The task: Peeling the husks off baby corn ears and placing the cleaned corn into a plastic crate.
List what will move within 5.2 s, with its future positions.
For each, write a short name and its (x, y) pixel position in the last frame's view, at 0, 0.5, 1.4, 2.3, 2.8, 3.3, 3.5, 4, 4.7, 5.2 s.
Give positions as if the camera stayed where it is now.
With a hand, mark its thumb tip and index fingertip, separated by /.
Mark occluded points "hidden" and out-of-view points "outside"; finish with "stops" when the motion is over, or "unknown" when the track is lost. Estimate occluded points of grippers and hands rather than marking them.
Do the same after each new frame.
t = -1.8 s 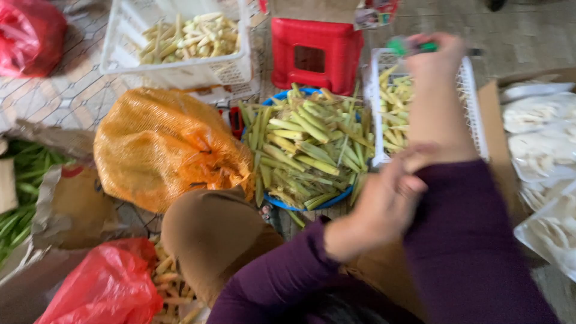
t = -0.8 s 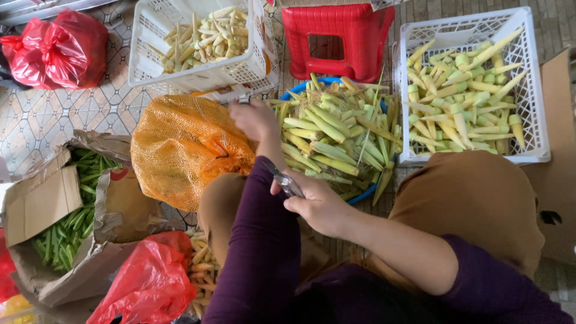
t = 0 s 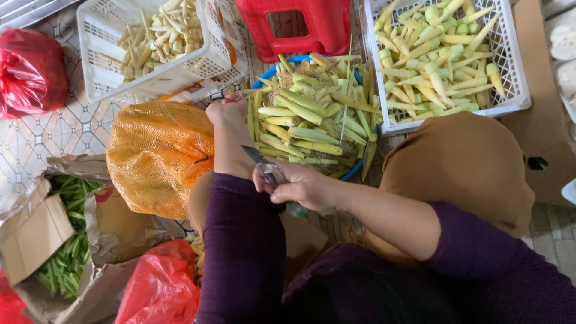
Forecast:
green-handled utility knife: (275, 178) (321, 93) (281, 123) (268, 115) (313, 142) (267, 133) (266, 127) (267, 121) (267, 117) (267, 114)
pale green baby corn ear: (236, 97) (300, 86) (247, 118) (250, 120) (227, 136) (247, 135) (248, 137) (246, 126) (245, 119) (246, 117)
left hand: (219, 106)/(222, 105) (308, 114)/(315, 115) (249, 122)/(252, 114) (250, 124)/(253, 124) (224, 125)/(234, 114) (239, 124)/(260, 121) (242, 126)/(265, 126) (247, 125)/(252, 132) (245, 124)/(249, 125) (244, 125)/(252, 115)
right hand: (270, 196)/(254, 193) (308, 130)/(293, 116) (277, 124)/(260, 104) (264, 111)/(254, 106) (266, 97)/(271, 94) (258, 122)/(243, 100) (263, 121)/(246, 102) (261, 123)/(250, 100) (261, 118)/(251, 94) (265, 117)/(253, 86)

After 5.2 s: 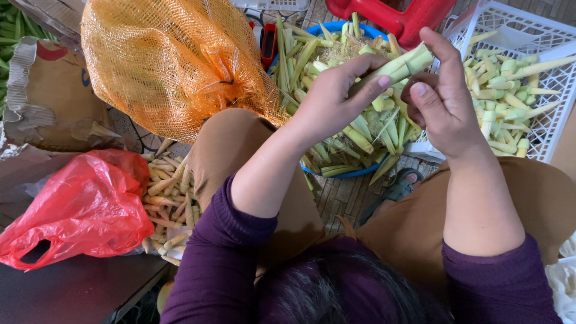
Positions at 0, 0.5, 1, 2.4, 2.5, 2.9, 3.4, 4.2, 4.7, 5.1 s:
green-handled utility knife: (414, 83) (416, 87) (422, 117) (395, 141) (387, 140) (397, 92) (395, 87) (385, 132) (363, 88) (348, 93)
pale green baby corn ear: (392, 72) (390, 74) (360, 46) (347, 36) (338, 32) (364, 64) (362, 81) (359, 48) (322, 59) (314, 65)
left hand: (388, 81)/(392, 74) (389, 86)/(389, 63) (366, 61)/(364, 39) (342, 38)/(341, 15) (327, 28)/(326, 2) (357, 57)/(362, 40) (364, 57)/(369, 53) (341, 51)/(350, 27) (325, 41)/(316, 35) (321, 48)/(308, 41)
right hand: (415, 86)/(419, 38) (418, 84)/(419, 39) (415, 83)/(413, 36) (374, 95)/(363, 81) (367, 107)/(358, 93) (374, 81)/(380, 60) (378, 72)/(374, 80) (379, 83)/(375, 95) (333, 90)/(344, 51) (326, 94)/(320, 81)

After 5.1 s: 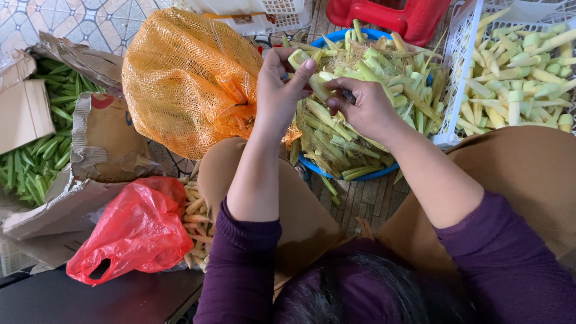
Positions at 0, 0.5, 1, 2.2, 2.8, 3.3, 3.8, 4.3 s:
green-handled utility knife: (349, 97) (349, 89) (348, 79) (356, 95) (409, 115) (425, 106) (477, 87) (539, 64)
pale green baby corn ear: (312, 77) (322, 96) (305, 100) (324, 89) (367, 80) (386, 89) hidden hidden
thick yellow-green baby corn ear: hidden hidden hidden hidden hidden hidden (315, 68) (323, 80)
left hand: (314, 62)/(303, 58) (323, 86)/(324, 76) (295, 87)/(303, 65) (311, 77)/(315, 57) (352, 80)/(348, 84) (367, 74)/(368, 79) (309, 98)/(305, 73) (324, 74)/(320, 65)
right hand: (328, 101)/(321, 91) (330, 85)/(328, 93) (328, 85)/(327, 57) (328, 103)/(328, 92) (375, 96)/(375, 91) (403, 112)/(396, 116) (558, 73)/(560, 60) (520, 72)/(507, 66)

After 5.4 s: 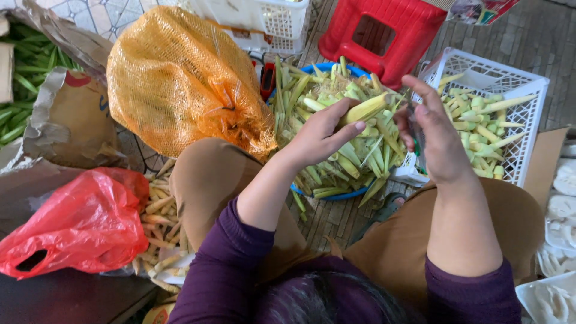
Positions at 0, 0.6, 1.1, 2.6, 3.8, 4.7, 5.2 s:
green-handled utility knife: (417, 133) (387, 123) (380, 128) (375, 127) (367, 129) (385, 118) (352, 155)
thick yellow-green baby corn ear: (362, 112) (365, 112) (356, 119) (350, 118) (355, 117) (335, 125) (313, 123)
left hand: (362, 124)/(363, 107) (361, 120)/(370, 112) (352, 117)/(361, 118) (346, 114)/(356, 125) (353, 122)/(352, 121) (340, 133)/(346, 120) (317, 117)/(335, 106)
right hand: (416, 105)/(402, 82) (394, 123)/(390, 84) (380, 121)/(380, 81) (378, 123)/(380, 81) (364, 124)/(369, 89) (368, 117)/(373, 92) (332, 118)/(339, 96)

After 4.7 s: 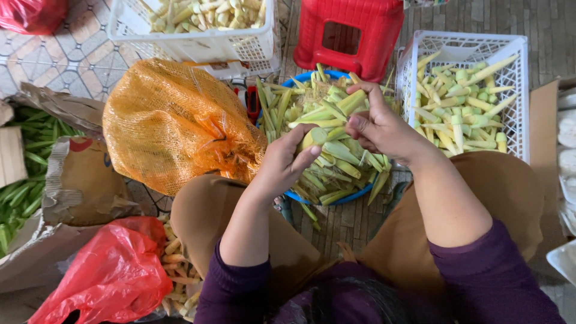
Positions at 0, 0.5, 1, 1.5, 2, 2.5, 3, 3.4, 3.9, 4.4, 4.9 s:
green-handled utility knife: (362, 121) (343, 161) (349, 134) (361, 134) (359, 133) (360, 132) (358, 127) (360, 124) (365, 121) (376, 125) (378, 129)
thick yellow-green baby corn ear: (313, 140) (297, 141) (319, 137) (331, 137) (343, 129) (350, 124) (342, 120) (345, 117) (348, 117) (352, 118) (352, 121)
left hand: (319, 148)/(323, 133) (294, 138)/(310, 123) (314, 126)/(334, 134) (329, 128)/(348, 141) (336, 125)/(351, 134) (341, 127)/(351, 126) (342, 127)/(336, 117) (349, 131)/(337, 115) (344, 127)/(344, 108) (333, 120)/(347, 111) (342, 129)/(351, 114)
right hand: (345, 124)/(344, 99) (315, 131)/(318, 107) (349, 131)/(330, 100) (365, 132)/(349, 103) (363, 130)/(352, 107) (361, 128)/(354, 106) (356, 130)/(355, 102) (359, 124)/(362, 104) (364, 123)/(363, 92) (384, 128)/(380, 95) (383, 130)/(379, 89)

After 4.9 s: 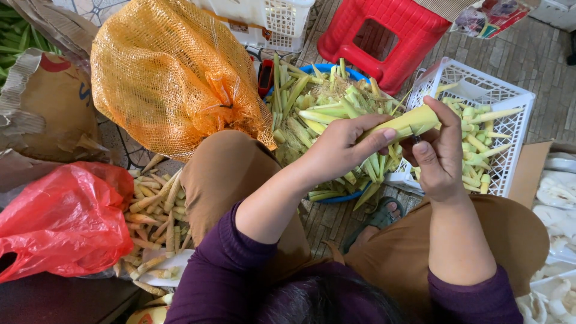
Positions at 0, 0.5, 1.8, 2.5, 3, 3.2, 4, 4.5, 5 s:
green-handled utility knife: (417, 141) (413, 137) (408, 148) (378, 164) (382, 146) (384, 150) (393, 168) stops
thick yellow-green baby corn ear: (400, 126) (395, 122) (376, 105) (375, 130) (371, 133) (364, 140) (354, 115) (363, 109) (362, 106)
left hand: (391, 132)/(397, 119) (390, 135)/(389, 106) (362, 107)/(371, 103) (346, 105)/(344, 92) (389, 133)/(379, 128) (381, 140)/(373, 135) (356, 116)/(352, 95) (365, 119)/(360, 96) (364, 120)/(360, 97)
right hand: (422, 144)/(430, 101) (419, 140)/(426, 103) (404, 115)/(398, 97) (362, 122)/(371, 114) (386, 104)/(371, 116) (407, 100)/(397, 109) (397, 120)/(387, 100) (390, 123)/(377, 98) (385, 124)/(374, 101)

